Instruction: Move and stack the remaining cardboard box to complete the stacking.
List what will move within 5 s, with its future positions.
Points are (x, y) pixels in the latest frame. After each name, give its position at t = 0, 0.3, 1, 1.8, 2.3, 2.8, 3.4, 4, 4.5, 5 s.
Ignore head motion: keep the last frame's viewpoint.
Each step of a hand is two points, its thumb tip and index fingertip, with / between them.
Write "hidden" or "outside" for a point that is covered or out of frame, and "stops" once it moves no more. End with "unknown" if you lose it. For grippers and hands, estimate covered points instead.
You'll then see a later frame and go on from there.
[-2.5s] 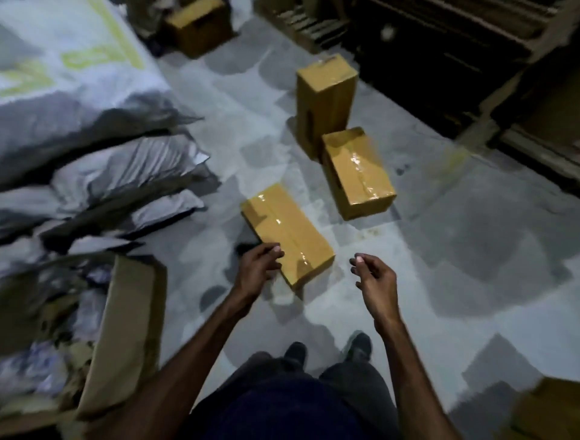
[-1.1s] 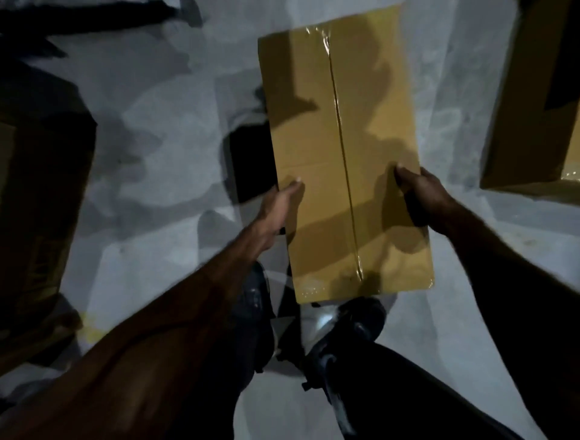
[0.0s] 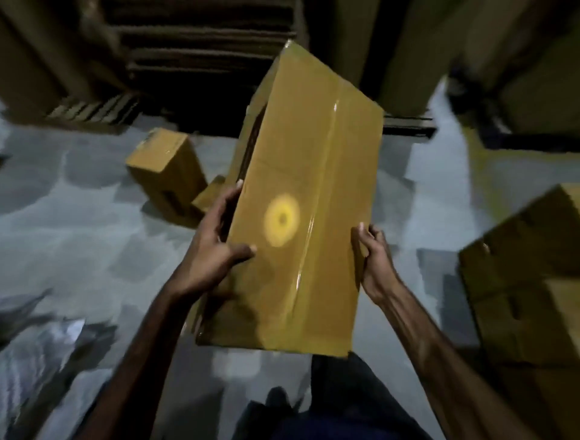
long taped cardboard box: (295, 209) (468, 256) outside outside outside outside outside outside outside outside
left hand: (254, 250)/(242, 184) (372, 285)/(452, 226) outside outside outside outside outside outside outside outside
right hand: (356, 222)/(358, 223) (519, 321)/(489, 305) outside outside outside outside outside outside outside outside

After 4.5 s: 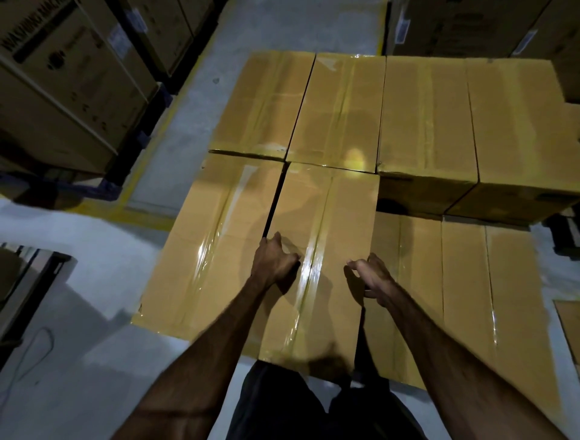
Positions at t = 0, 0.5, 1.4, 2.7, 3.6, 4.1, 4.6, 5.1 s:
long taped cardboard box: (319, 263) (312, 260) (312, 262) (311, 268) stops
left hand: (299, 257)/(282, 249) (276, 279)/(256, 250) (273, 279)/(256, 253) (273, 356)/(285, 344) (314, 386)/(308, 377) outside/(331, 424) outside outside
right hand: (348, 261)/(358, 260) (351, 262)/(356, 241) (350, 267)/(359, 244) (282, 376)/(251, 344) (362, 377)/(365, 359) outside outside outside

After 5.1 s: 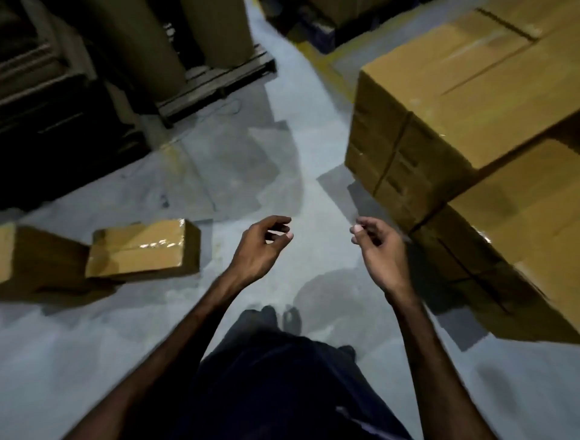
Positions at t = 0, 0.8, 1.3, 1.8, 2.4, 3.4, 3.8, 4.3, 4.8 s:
taped cardboard box with printed end: (143, 249) (143, 249) (143, 249) (143, 249) (149, 246) (134, 198) (160, 187) (260, 265) (396, 330)
left hand: (291, 233)/(292, 223) (21, 307)/(21, 323) (58, 261)/(61, 264) (128, 261)/(131, 271) (123, 258)/(121, 261) outside outside/(11, 130) (100, 138)/(97, 177) (364, 202)/(357, 187)
right hand: (355, 227)/(354, 220) (48, 266)/(65, 273) (77, 213)/(86, 214) (136, 226)/(143, 223) (130, 221)/(137, 221) (62, 142)/(83, 151) (68, 142)/(106, 158) (268, 336)/(253, 361) outside

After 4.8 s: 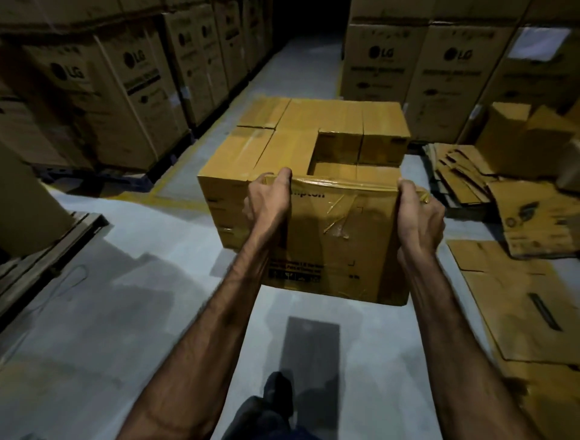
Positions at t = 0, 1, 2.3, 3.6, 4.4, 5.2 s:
taped cardboard box with printed end: (337, 238) (369, 161) (348, 155) (339, 172) stops
left hand: (285, 166)/(274, 177) (338, 111)/(338, 124) (325, 155)/(321, 149) (314, 188)/(311, 181) (315, 186)/(309, 183) (315, 191)/(310, 186)
right hand: (408, 174)/(402, 194) (411, 113)/(410, 126) (379, 152)/(381, 148) (368, 193)/(369, 188) (362, 192)/(364, 184) (362, 189)/(363, 182)

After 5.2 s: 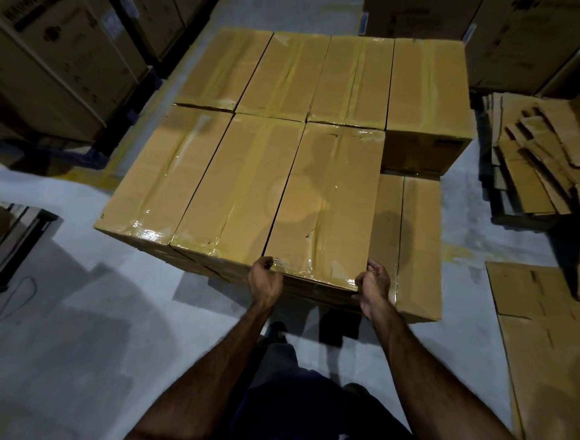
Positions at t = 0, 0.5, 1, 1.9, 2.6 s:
left hand: (276, 277)/(272, 261) (273, 283)/(271, 262) (278, 289)/(271, 267) (322, 332)/(317, 309) (371, 204)/(372, 181)
right hand: (359, 282)/(364, 260) (361, 280)/(366, 257) (377, 293)/(372, 272) (393, 318)/(387, 305) (387, 204)/(386, 199)

